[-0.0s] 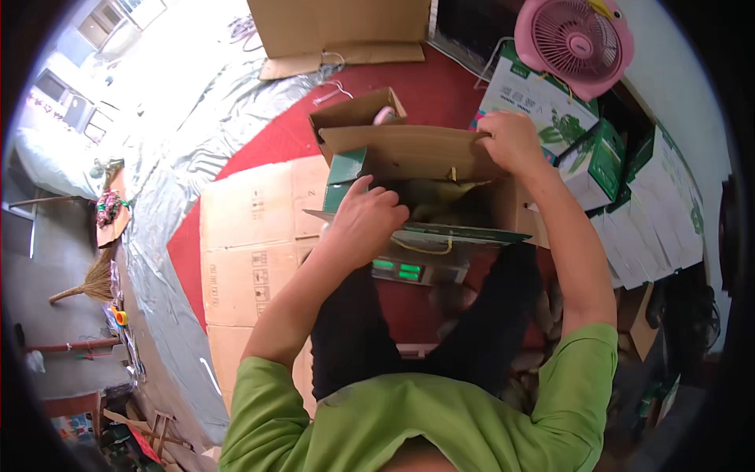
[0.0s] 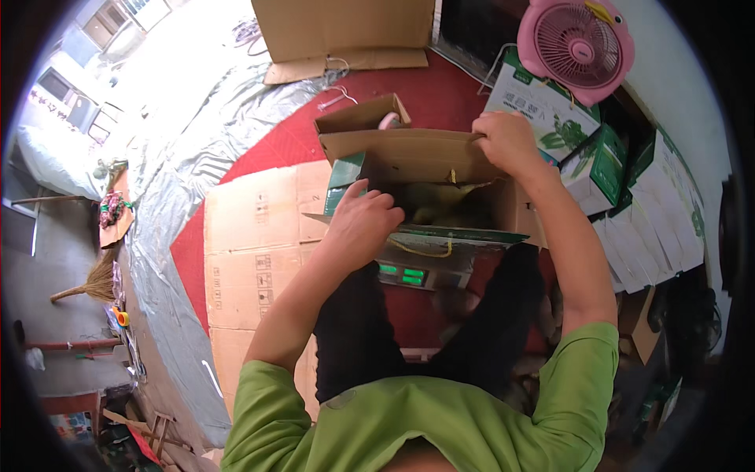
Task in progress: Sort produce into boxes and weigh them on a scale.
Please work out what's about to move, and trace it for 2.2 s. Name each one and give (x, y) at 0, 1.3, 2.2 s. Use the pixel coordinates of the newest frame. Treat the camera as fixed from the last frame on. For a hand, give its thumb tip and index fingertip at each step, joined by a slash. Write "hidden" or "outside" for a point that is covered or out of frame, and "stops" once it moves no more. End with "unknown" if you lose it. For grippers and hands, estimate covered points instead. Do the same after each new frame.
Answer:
open green cardboard produce box: (433, 196) (230, 374) hidden
left hand: (386, 225)/(388, 226) (214, 398)/(215, 400) (502, 365)/(536, 389)
right hand: (480, 139)/(478, 138) (235, 344)/(238, 340) (528, 227)/(526, 226)

